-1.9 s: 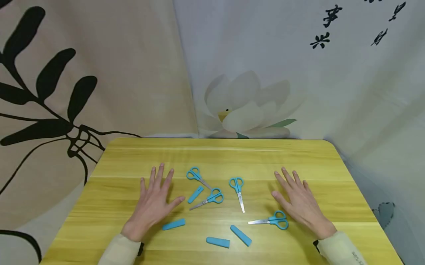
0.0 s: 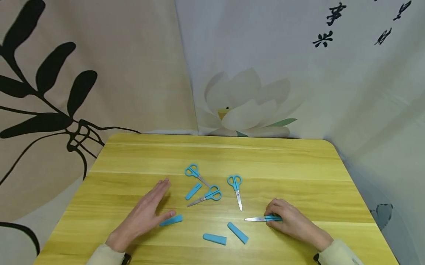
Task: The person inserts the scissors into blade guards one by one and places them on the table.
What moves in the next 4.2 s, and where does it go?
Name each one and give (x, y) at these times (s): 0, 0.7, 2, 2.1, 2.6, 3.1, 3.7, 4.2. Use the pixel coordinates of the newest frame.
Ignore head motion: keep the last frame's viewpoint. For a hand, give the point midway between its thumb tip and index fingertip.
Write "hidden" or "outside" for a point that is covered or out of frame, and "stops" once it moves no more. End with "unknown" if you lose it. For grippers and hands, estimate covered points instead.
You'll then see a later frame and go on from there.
blue-handled scissors: (267, 219) (265, 214) (259, 209) (259, 208) (254, 206) (248, 205) (243, 203) (242, 203)
blue blade guard: (172, 220) (172, 220) (180, 209) (184, 207) (195, 203) (204, 201) (210, 201) (210, 201)
left hand: (169, 196) (173, 220) (183, 211) (185, 209) (195, 205) (203, 202) (209, 202) (210, 202)
right hand: (261, 221) (260, 217) (254, 209) (254, 209) (250, 207) (243, 207) (238, 205) (237, 204)

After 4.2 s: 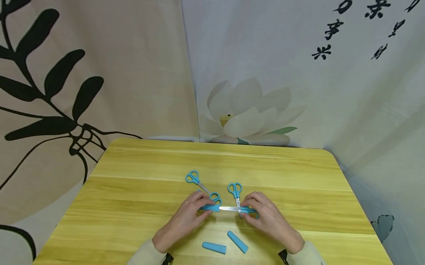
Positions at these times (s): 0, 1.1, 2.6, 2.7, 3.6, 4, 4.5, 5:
blue-handled scissors: (242, 210) (239, 208) hidden (236, 207) stops
blue blade guard: (210, 208) (215, 206) stops
left hand: (210, 208) (214, 207) (217, 206) stops

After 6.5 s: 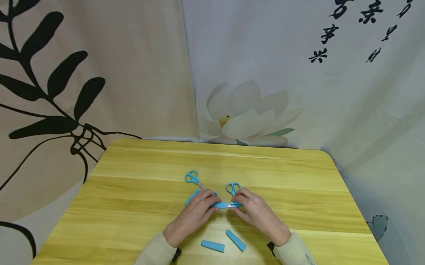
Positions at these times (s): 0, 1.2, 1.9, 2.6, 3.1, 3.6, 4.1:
blue-handled scissors: (232, 205) (231, 202) (231, 202) (231, 202) (228, 203) (220, 202) (194, 195)
blue blade guard: (218, 205) (219, 202) (220, 201) (222, 202) (220, 202) (211, 201) (185, 195)
left hand: (217, 206) (218, 203) (219, 203) (221, 202) (219, 203) (210, 202) (184, 195)
right hand: (228, 206) (227, 204) (227, 204) (226, 204) (223, 203) (229, 196) (241, 193)

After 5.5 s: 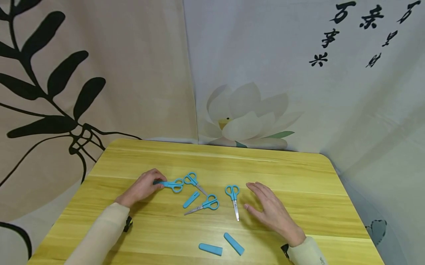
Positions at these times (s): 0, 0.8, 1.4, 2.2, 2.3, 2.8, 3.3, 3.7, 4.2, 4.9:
blue-handled scissors: (234, 200) (234, 200) (234, 200) (233, 200) (234, 201) (234, 202) (236, 201) (234, 201) (234, 201) (243, 204)
left hand: (162, 184) (161, 184) (160, 177) (179, 195) (182, 197) (182, 198) (180, 198) (179, 199) (181, 197) (195, 193)
right hand: (243, 195) (242, 194) (240, 194) (225, 198) (225, 198) (232, 200) (229, 199) (229, 202) (231, 202) (240, 205)

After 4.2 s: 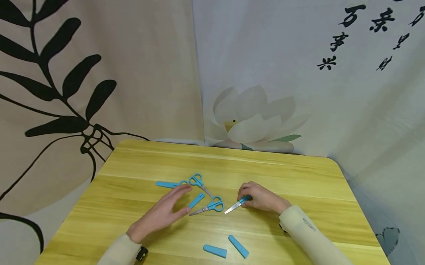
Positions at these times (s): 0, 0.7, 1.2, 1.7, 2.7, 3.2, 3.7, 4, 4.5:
blue-handled scissors: (240, 202) (248, 206) (249, 206) (249, 206) (247, 206) (246, 203) (247, 200) (245, 200) (242, 199)
blue blade guard: (197, 201) (197, 201) (198, 200) (198, 200) (201, 200) (201, 196) (205, 196) (206, 198) (208, 199)
left hand: (187, 198) (200, 194) (200, 194) (198, 197) (201, 200) (202, 196) (206, 197) (207, 198) (209, 199)
right hand: (236, 204) (245, 207) (247, 207) (246, 208) (244, 208) (243, 205) (245, 202) (243, 202) (239, 200)

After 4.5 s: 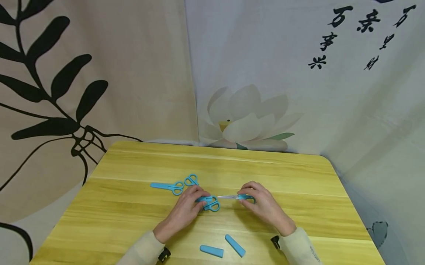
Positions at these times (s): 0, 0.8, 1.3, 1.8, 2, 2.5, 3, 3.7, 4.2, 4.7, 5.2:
blue-handled scissors: (238, 197) (234, 199) (234, 200) (232, 200) (232, 200) (230, 201) stops
blue blade guard: (204, 199) (205, 200) (207, 200) (209, 200) (210, 200) stops
left hand: (204, 199) (206, 200) (207, 201) (208, 201) (209, 201) (212, 202) stops
right hand: (235, 199) (230, 201) (229, 201) (228, 202) (228, 202) (226, 203) stops

